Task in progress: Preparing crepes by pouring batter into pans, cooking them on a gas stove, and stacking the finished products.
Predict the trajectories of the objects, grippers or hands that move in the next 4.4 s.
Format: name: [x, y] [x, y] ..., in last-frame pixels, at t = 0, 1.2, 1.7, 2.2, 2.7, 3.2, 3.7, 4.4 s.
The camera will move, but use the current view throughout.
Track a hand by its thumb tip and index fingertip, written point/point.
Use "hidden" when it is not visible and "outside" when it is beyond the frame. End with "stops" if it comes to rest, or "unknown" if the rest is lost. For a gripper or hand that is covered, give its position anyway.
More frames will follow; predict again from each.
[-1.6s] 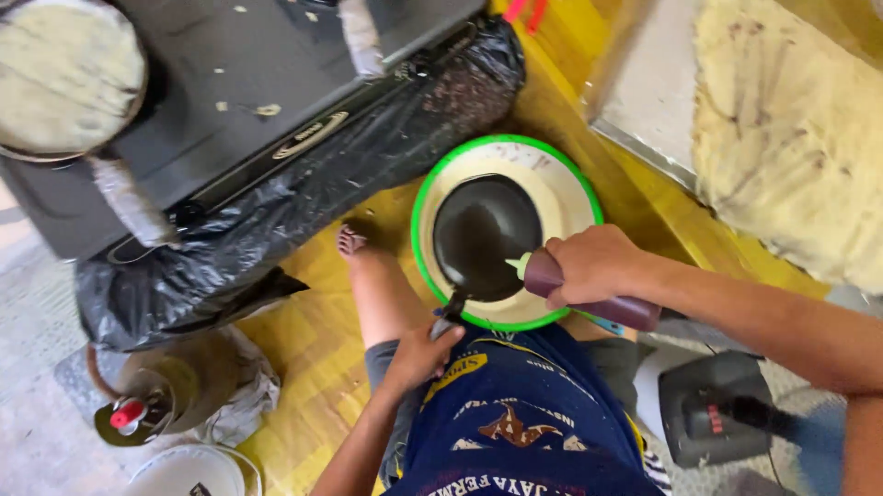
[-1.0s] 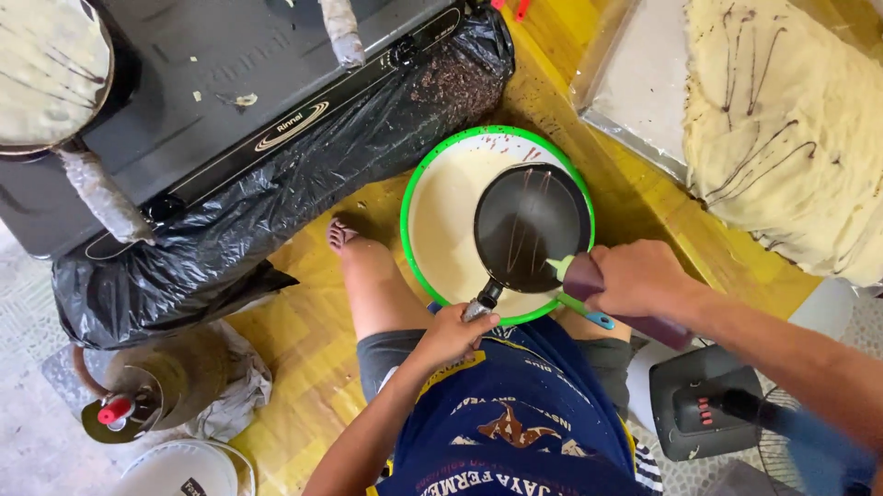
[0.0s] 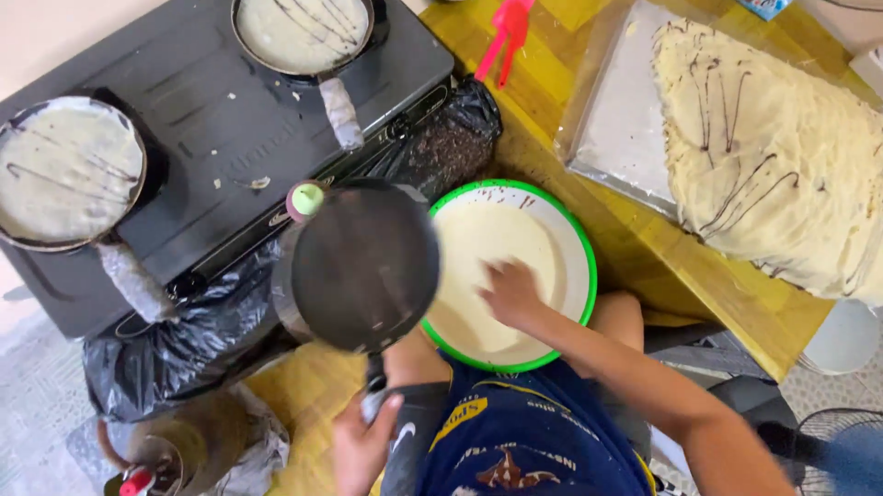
black frying pan with wrapped handle: [364, 266] [492, 240] [479, 234] [537, 233] [557, 261] [563, 259] [503, 254] [545, 256]
ladle with green handle: hidden [558, 263] [572, 231] [580, 264] [616, 246] [639, 244] [620, 281] [610, 237]
left hand: [394, 399]/[387, 414] [455, 303]/[444, 324] [453, 319]/[459, 338] [508, 307]/[503, 329] [510, 337]/[490, 345] [508, 339]/[496, 351] [466, 335]/[449, 344] [499, 332]/[491, 345]
right hand: [476, 291]/[484, 262] [635, 313]/[623, 287] [648, 285]/[627, 258] [655, 325]/[640, 296] [657, 322]/[659, 291] [678, 325]/[685, 293] [652, 343]/[658, 319] [638, 309]/[645, 283]

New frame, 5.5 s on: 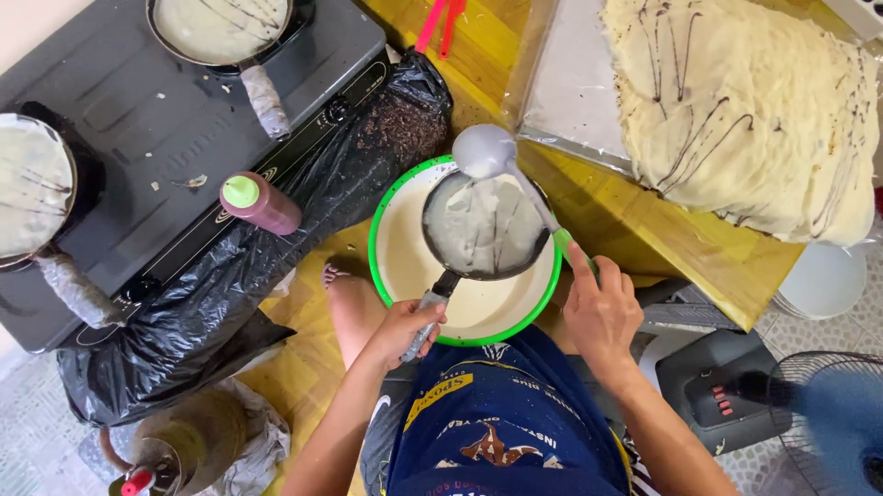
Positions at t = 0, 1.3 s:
black frying pan with wrapped handle: [486, 223] [463, 246]
ladle with green handle: [527, 190] [541, 323]
left hand: [444, 305]/[441, 319] [449, 336]/[448, 346]
right hand: [584, 274]/[573, 244] [386, 315]/[377, 308]

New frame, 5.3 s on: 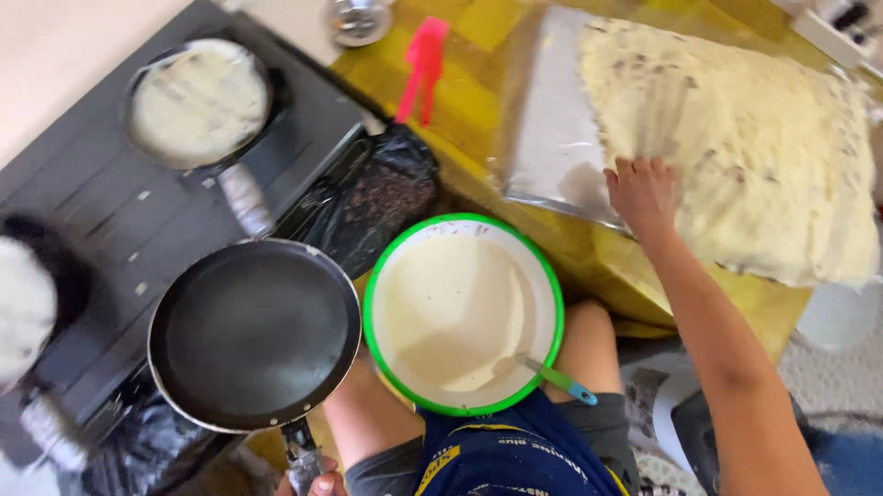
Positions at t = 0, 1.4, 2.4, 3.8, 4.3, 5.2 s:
black frying pan with wrapped handle: hidden [429, 351] outside [414, 308] [401, 300] [493, 334]
chocolate squeeze bottle with green cap: hidden [488, 345] [241, 306] stops
ladle with green handle: [541, 369] [541, 369] hidden [482, 318] [470, 299] [520, 304]
right hand: [603, 176]/[614, 174] [496, 383]/[498, 334] [268, 337]/[285, 265] [579, 357]/[561, 334] [573, 347]/[551, 321] [593, 364]/[587, 334]

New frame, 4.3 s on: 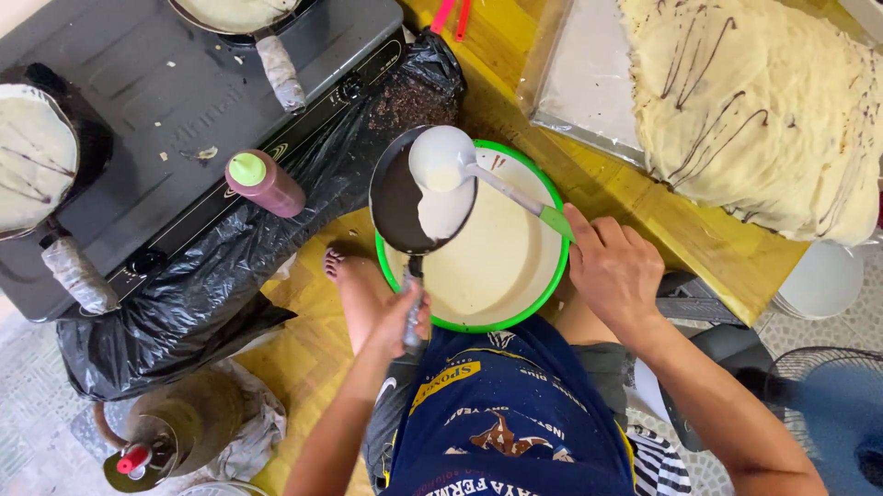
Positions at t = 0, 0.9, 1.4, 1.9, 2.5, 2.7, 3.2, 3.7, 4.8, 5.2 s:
black frying pan with wrapped handle: [422, 190] [507, 225] [510, 222] [484, 218] [458, 210] [438, 202] [374, 62] outside outside outside
black frying pan with wrapped handle: [237, 8] [237, 8] [237, 8] [237, 8] [237, 8] [237, 8] outside [571, 64] [717, 12] [468, 49]
ladle with green handle: [494, 183] [533, 213] [566, 204] [536, 283] [524, 288] [543, 295] stops
left hand: [417, 279]/[427, 299] [477, 297]/[459, 312] [466, 298]/[455, 314] [387, 299]/[387, 296] [396, 295]/[390, 299] [421, 296]/[403, 308] [384, 175]/[393, 208] [282, 45]/[305, 68] [451, 214]/[409, 172] [543, 254]/[509, 206]
right hand: [586, 239]/[569, 211] [597, 272]/[595, 243] [617, 270]/[621, 245] [568, 305]/[570, 318] [541, 299]/[544, 281] [471, 195]/[467, 173] [270, 3]/[265, 11] [615, 188]/[585, 182] [735, 142]/[761, 106] [528, 209]/[487, 234]

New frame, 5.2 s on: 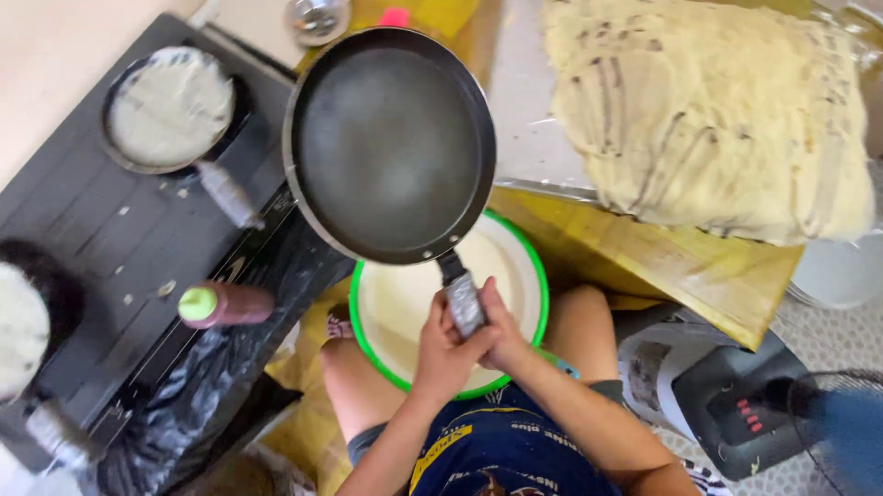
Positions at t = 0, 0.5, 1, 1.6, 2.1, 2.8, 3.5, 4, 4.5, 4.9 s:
black frying pan with wrapped handle: [390, 145] [246, 211] [384, 172] outside [705, 476] outside [699, 361] [47, 229] [146, 238] [148, 238]
red silicone spatula: [395, 73] [395, 73] [481, 81] outside outside outside [616, 357] [548, 271] [406, 181] [371, 190]
left hand: [501, 334]/[463, 284] [342, 326]/[333, 321] [393, 287]/[388, 296] outside [602, 431]/[610, 416] [720, 473]/[724, 477] [586, 408]/[578, 379] [132, 334]/[149, 351] [168, 309]/[198, 322] [153, 315]/[208, 327]
right hand: [484, 283]/[450, 312] [402, 127]/[399, 105] [475, 126]/[483, 86] outside outside outside outside [554, 316]/[554, 289] [386, 209]/[389, 186] [346, 244]/[345, 226]

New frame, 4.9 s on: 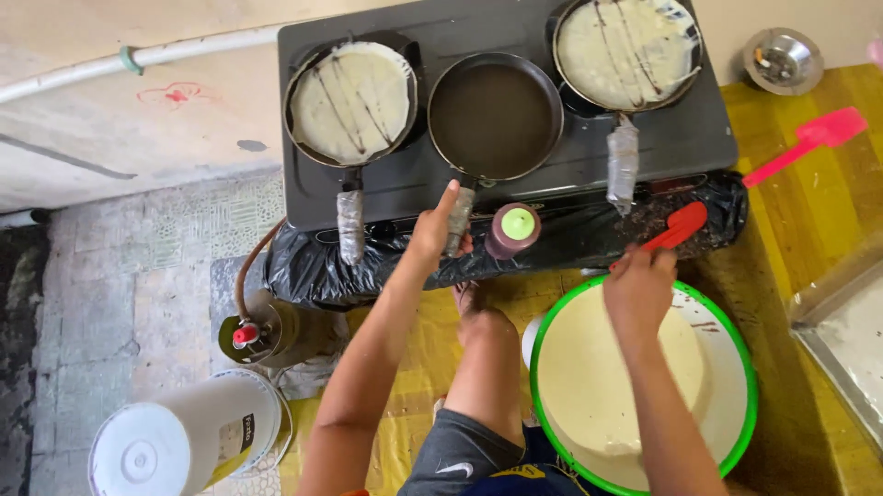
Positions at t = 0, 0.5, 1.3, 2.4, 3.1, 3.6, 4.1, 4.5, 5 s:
black frying pan with wrapped handle: [352, 103] [352, 103] [417, 167] outside [752, 197] [499, 166] [545, 190] [642, 249] outside
red silicone spatula: [671, 233] [665, 234] [665, 234] [665, 234] [669, 231] [673, 228] [641, 220] [751, 318] outside
left hand: [458, 184]/[469, 223] [401, 266]/[406, 278] [408, 339]/[393, 329] [556, 400]/[534, 396] [732, 432]/[709, 365] [514, 336]/[513, 336] [527, 332]/[525, 340] [580, 372]/[559, 386] outside
right hand: [617, 259]/[627, 243] [395, 220]/[405, 204] [486, 351]/[436, 313] outside [746, 378]/[709, 390] [641, 234]/[680, 230] [619, 223]/[624, 220] [713, 341]/[750, 333] outside

